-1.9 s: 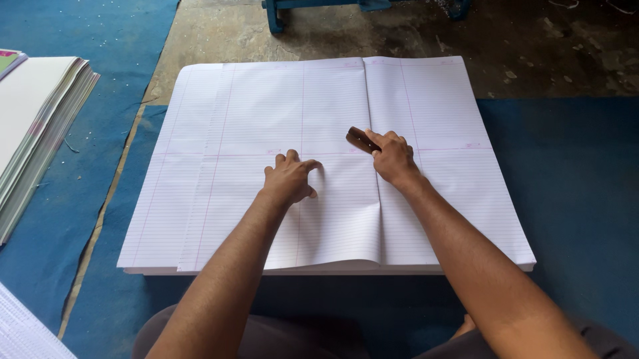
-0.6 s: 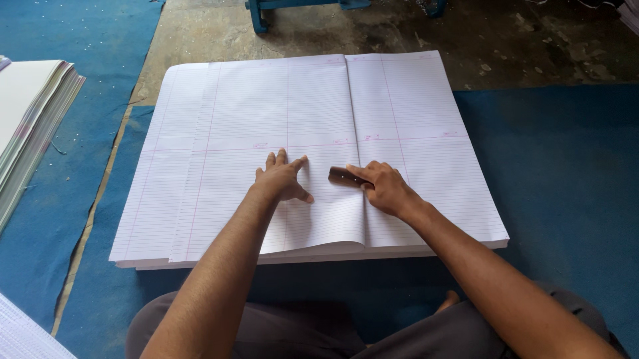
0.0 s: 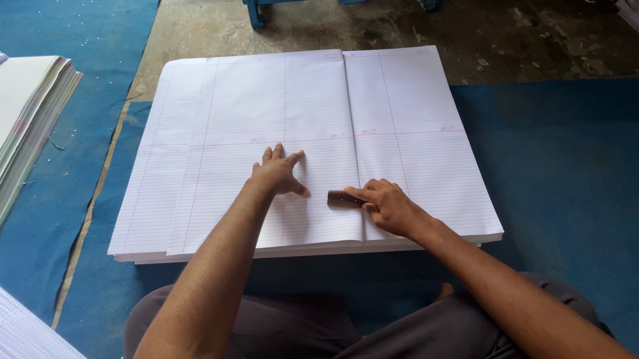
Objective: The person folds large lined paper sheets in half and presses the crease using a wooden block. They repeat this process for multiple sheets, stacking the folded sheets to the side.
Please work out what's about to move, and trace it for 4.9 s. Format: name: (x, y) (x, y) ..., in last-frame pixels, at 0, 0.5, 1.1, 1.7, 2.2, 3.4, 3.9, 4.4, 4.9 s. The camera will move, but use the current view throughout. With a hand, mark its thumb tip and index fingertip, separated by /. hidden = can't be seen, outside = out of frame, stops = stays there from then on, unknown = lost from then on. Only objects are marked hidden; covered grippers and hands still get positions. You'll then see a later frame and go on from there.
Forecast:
brown wooden block: (354, 199) (357, 220) (357, 235) (388, 181) (431, 170) (430, 177) stops
folded bunch of lined paper sheets: (274, 147) (274, 147) (274, 147) (274, 147) (275, 145) (276, 147) (294, 145) (323, 145) (326, 144)
right hand: (366, 208)/(345, 190) (368, 228)/(346, 211) (369, 239)/(346, 225) (392, 193)/(386, 169) (431, 176)/(438, 156) (355, 159)/(370, 146) (369, 150)/(373, 149) (389, 136)/(395, 133) (352, 134)/(371, 127)

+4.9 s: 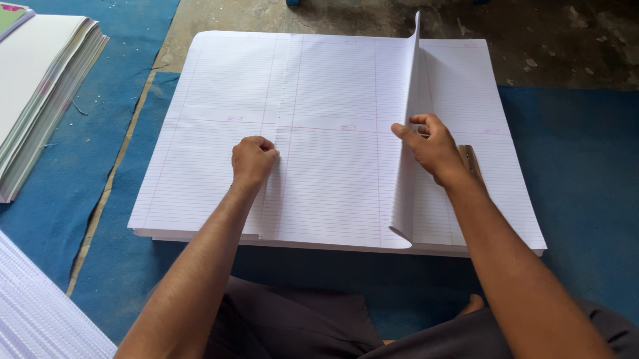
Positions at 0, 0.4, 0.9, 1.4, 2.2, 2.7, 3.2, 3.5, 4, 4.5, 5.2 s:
folded bunch of lined paper sheets: (361, 135) (351, 131) (345, 131) (337, 132) (321, 131) stops
left hand: (276, 153)/(273, 152) (275, 154)/(272, 150) (277, 154)/(272, 150) (275, 153)/(272, 150) (282, 152)/(271, 148) (278, 154)/(272, 149) (274, 150)/(273, 151) (276, 145)/(270, 151) (274, 147)/(269, 151) (277, 146)/(269, 152) (280, 142)/(285, 140)
right hand: (394, 126)/(412, 121) (379, 140)/(380, 130) (371, 153)/(388, 123) (344, 156)/(369, 124) (317, 160)/(339, 125) (311, 163)/(334, 127) (306, 166)/(330, 129) (302, 170)/(328, 130) (300, 171)/(324, 135) (301, 171)/(323, 136) (306, 167)/(325, 135)

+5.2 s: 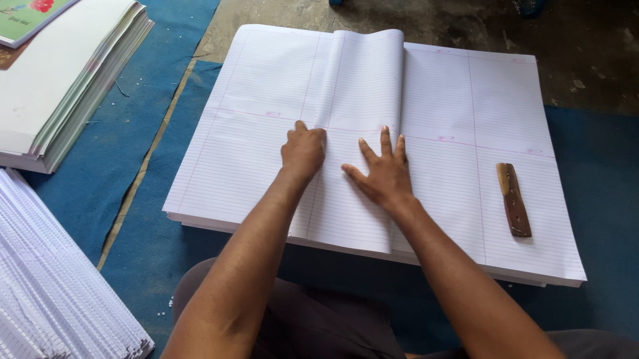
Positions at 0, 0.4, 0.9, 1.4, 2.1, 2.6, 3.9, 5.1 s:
brown wooden block: (514, 199) (514, 199) (514, 199) (515, 201) (434, 161) (393, 166) (400, 137) (390, 84)
left hand: (317, 143)/(321, 142) (325, 157)/(322, 155) (327, 160)/(348, 134) (328, 161)/(349, 134) (328, 161)/(349, 134) (329, 161)/(349, 132) (341, 171)/(332, 132) (342, 173)/(334, 133)
right hand: (341, 170)/(362, 141) (397, 153)/(398, 138) (476, 180)/(488, 157) (502, 210)/(514, 207) (431, 168)/(423, 162) (393, 177)/(380, 156) (398, 153)/(392, 131) (398, 110)/(394, 90)

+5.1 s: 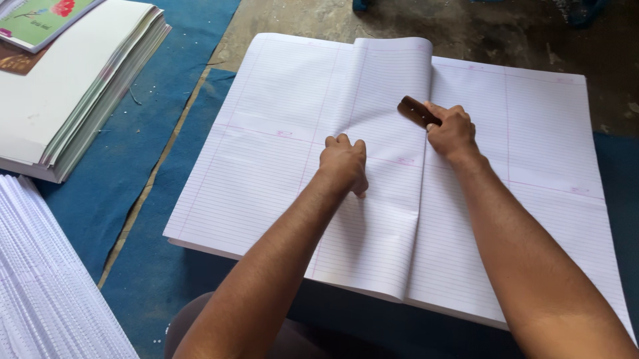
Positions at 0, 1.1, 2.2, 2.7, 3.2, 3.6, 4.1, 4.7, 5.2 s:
brown wooden block: (423, 116) (426, 79) (429, 72) (423, 93) (419, 118) (419, 137) (412, 170) (409, 213) (400, 253)
left hand: (360, 198)/(354, 151) (352, 194)/(359, 148) (347, 187)/(359, 147) (353, 194)/(360, 145) (356, 196)/(357, 148) (360, 194)/(359, 148) (359, 194)/(358, 148) (360, 193)/(358, 147) (360, 189)/(357, 147)
right hand: (427, 127)/(424, 104) (431, 93)/(433, 68) (434, 86)/(438, 61) (427, 105)/(430, 81) (424, 129)/(424, 106) (425, 147)/(423, 124) (421, 179)/(412, 155) (419, 223)/(406, 199) (418, 266)/(398, 240)

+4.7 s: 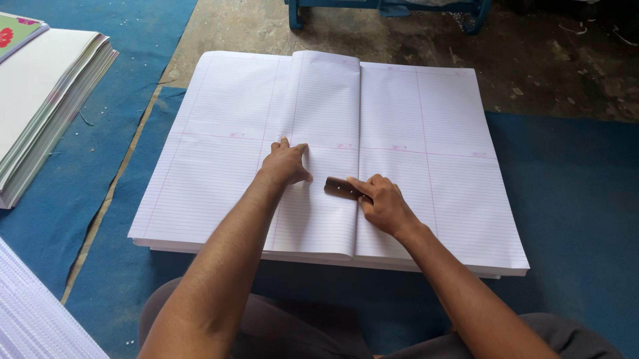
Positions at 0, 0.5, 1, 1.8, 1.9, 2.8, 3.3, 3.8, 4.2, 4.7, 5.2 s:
brown wooden block: (352, 191) (348, 226) (351, 244) (390, 210) (410, 194) (533, 211) (520, 222) (522, 222) stops
folded bunch of lined paper sheets: (318, 150) (318, 150) (319, 149) (320, 147) (319, 147) (321, 147) (321, 149) (316, 149) (317, 145) (345, 131) (374, 133)
left hand: (311, 182)/(305, 143) (311, 179)/(304, 143) (309, 176)/(304, 147) (309, 174)/(304, 146) (310, 174)/(303, 147) (312, 177)/(318, 171) (365, 198)/(344, 178) (348, 180)/(338, 156) (335, 163)/(334, 160) (349, 130)/(353, 123) (362, 112)/(361, 98)
right hand: (362, 199)/(349, 180) (364, 234)/(345, 215) (365, 249)/(344, 230) (395, 219)/(381, 196) (414, 205)/(404, 180) (535, 214)/(535, 197) (530, 232)/(526, 222) (523, 197)/(526, 185) (488, 182)/(492, 166) (402, 187)/(402, 179) (410, 174)/(395, 181)

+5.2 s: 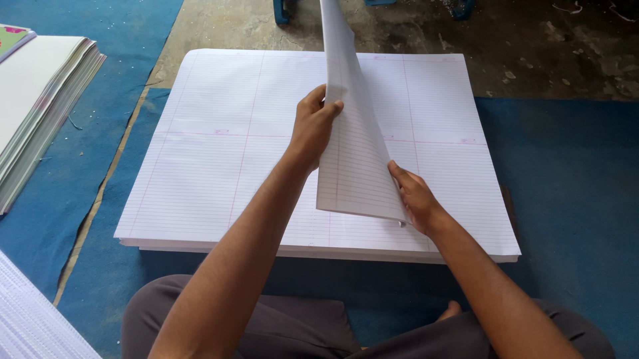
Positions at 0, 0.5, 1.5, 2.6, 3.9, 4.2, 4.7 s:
folded bunch of lined paper sheets: (354, 125) (332, 140) (304, 144) outside outside outside outside
left hand: (338, 104)/(339, 90) (306, 151)/(304, 141) (278, 169)/(263, 147) outside outside outside outside
right hand: (391, 164)/(380, 172) (373, 184)/(380, 178) (336, 198)/(346, 169) (68, 233)/(79, 183) outside outside outside

